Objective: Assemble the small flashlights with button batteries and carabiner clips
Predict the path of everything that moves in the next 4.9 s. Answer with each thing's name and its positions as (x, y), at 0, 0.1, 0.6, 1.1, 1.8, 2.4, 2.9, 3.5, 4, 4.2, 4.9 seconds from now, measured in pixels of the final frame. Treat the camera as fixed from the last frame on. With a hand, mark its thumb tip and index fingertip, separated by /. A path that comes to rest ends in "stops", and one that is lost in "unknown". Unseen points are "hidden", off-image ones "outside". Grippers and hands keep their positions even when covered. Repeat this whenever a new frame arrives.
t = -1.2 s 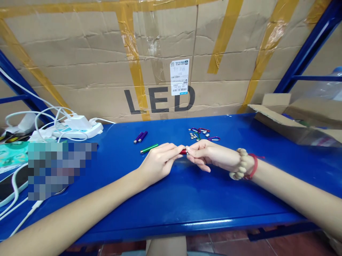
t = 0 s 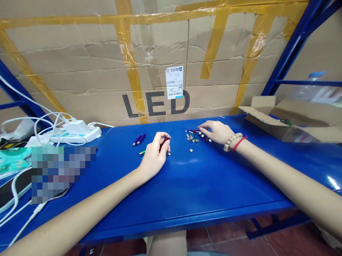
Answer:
red flashlight body: (163, 142) (163, 143) (164, 143) (165, 145) (173, 149) (168, 146) (169, 147) (172, 147) (167, 143) (168, 145) (165, 140)
silver end cap: hidden hidden hidden (169, 142) (179, 142) stops
silver button battery: (191, 150) (191, 150) (191, 150) (191, 150) hidden hidden (190, 154) (177, 143) hidden hidden hidden
left hand: (169, 140)/(170, 139) (169, 140)/(170, 139) (170, 141)/(169, 139) (175, 145)/(170, 142) (181, 151)/(178, 145) (176, 146)/(171, 143) (178, 148)/(175, 145) (177, 148)/(180, 148) (173, 141)/(172, 141) (176, 144)/(174, 143) (171, 139)/(171, 138)
right hand: (200, 127)/(198, 130) (199, 129)/(198, 132) (207, 126)/(213, 130) (212, 142)/(212, 142) (182, 143)/(177, 137) (186, 151)/(186, 145) (188, 157)/(185, 155) (178, 146)/(174, 147) (188, 131)/(185, 126) (180, 143)/(180, 142) (175, 150)/(170, 139)

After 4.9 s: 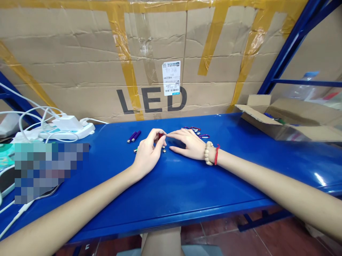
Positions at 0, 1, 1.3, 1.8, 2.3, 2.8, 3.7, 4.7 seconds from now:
red flashlight body: (160, 137) (157, 136) (158, 136) (162, 140) (165, 146) (164, 145) (168, 146) (171, 149)
silver end cap: (176, 140) (176, 140) (176, 140) (176, 140) (174, 140) (174, 140) (173, 142) (174, 147)
left hand: (166, 136)/(167, 136) (162, 134)/(163, 135) (164, 135)/(164, 136) (169, 140)/(167, 139) (172, 144)/(170, 142) (171, 144)/(170, 141) (171, 146)/(176, 145) (172, 151)/(179, 145)
right hand: (170, 147)/(165, 137) (168, 144)/(169, 141) (173, 142)/(172, 142) (175, 143)/(171, 138) (175, 139)/(171, 140) (175, 137)/(171, 135) (175, 145)/(177, 144) (173, 150)/(181, 153)

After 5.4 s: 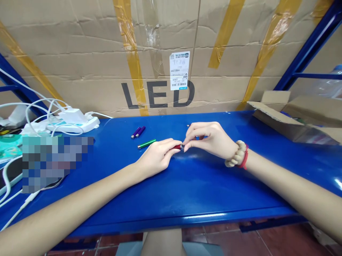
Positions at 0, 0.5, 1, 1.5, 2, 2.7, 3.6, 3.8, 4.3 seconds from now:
red flashlight body: (175, 147) (173, 146) (172, 143) (168, 140) (169, 140) (169, 141) (173, 140) (173, 139) (176, 148)
silver end cap: (182, 146) (182, 144) (182, 136) hidden hidden hidden hidden hidden hidden
silver end cap: hidden hidden hidden hidden (195, 135) (190, 132) (180, 137) (180, 137) (184, 147)
left hand: (178, 148)/(184, 148) (177, 148)/(177, 147) (178, 144)/(180, 134) (176, 140)/(178, 135) (177, 141)/(178, 135) (177, 141)/(179, 136) (175, 139)/(179, 143) (175, 140)/(179, 143) (180, 150)/(185, 147)
right hand: (181, 148)/(185, 148) (176, 147)/(186, 152) (181, 134)/(184, 139) (200, 128)/(203, 130) (195, 135)/(198, 134) (191, 136)/(190, 132) (182, 134)/(181, 136) (180, 136)/(181, 138) (181, 147)/(186, 147)

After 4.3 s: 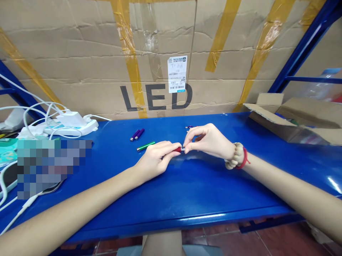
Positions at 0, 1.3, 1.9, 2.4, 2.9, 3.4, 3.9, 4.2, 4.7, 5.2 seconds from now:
red flashlight body: (175, 150) (168, 143) (167, 143) (153, 138) (159, 143) (160, 143) (163, 145) (163, 144) (170, 145) (166, 143)
silver end cap: (183, 149) (178, 140) (175, 135) (156, 130) (162, 135) (162, 136) (166, 140) (167, 139) (174, 141) (171, 137)
red carabiner clip: hidden hidden hidden (204, 131) (179, 142) (178, 143) (176, 145) (174, 139) (174, 137) (175, 135)
left hand: (179, 152)/(184, 149) (175, 143)/(179, 141) (175, 141)/(172, 139) (164, 132)/(161, 136) (175, 138)/(167, 142) (173, 139)/(166, 144) (175, 142)/(168, 147) (175, 141)/(169, 144) (178, 144)/(174, 152) (174, 139)/(173, 147)
right hand: (180, 149)/(185, 149) (186, 127)/(188, 126) (203, 126)/(200, 125) (205, 131)/(205, 131) (180, 145)/(178, 145) (175, 149)/(170, 144) (175, 148)/(176, 151) (177, 143)/(177, 147) (178, 143)/(172, 139) (178, 140)/(173, 136)

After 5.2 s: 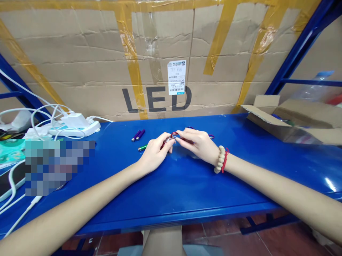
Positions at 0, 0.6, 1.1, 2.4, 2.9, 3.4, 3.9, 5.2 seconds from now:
red flashlight body: (166, 142) (154, 137) (153, 141) (149, 149) stops
green flashlight body: (143, 148) hidden hidden hidden (148, 130) (149, 129) (150, 136) (131, 137)
silver end cap: (171, 137) (157, 135) (158, 136) (156, 141) stops
red carabiner clip: (175, 135) (159, 140) (160, 142) (159, 145) stops
left hand: (174, 139)/(173, 147) (156, 137)/(160, 134) (158, 139)/(159, 136) (150, 142)/(146, 141) (153, 129)/(155, 129) (155, 129)/(155, 127) (158, 136)/(156, 132) (135, 134)/(139, 136)
right hand: (178, 140)/(173, 136) (178, 137)/(178, 144) (180, 135)/(180, 142) (183, 133)/(183, 140) (180, 140)/(178, 139) (170, 150)/(166, 144) (178, 140)/(175, 138) (185, 133)/(178, 129)

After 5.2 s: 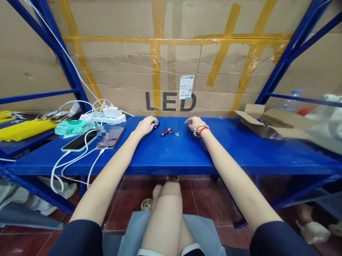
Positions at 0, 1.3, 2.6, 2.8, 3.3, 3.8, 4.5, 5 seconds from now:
green flashlight body: (154, 124) (165, 127) (169, 126) stops
silver button battery: (177, 134) (176, 133) (173, 124) (172, 124) hidden hidden hidden hidden
left hand: (156, 123)/(158, 125) (169, 126)/(167, 127) (172, 128)/(170, 129) (174, 128)/(172, 132) (174, 127)/(173, 131) (171, 128)/(171, 129) stops
right hand: (190, 126)/(185, 123) (175, 134)/(176, 134) (173, 124)/(173, 124) (173, 124)/(172, 124) (171, 125)/(171, 125) (171, 127)/(171, 126) (172, 124)/(174, 124) (178, 135)/(180, 133)

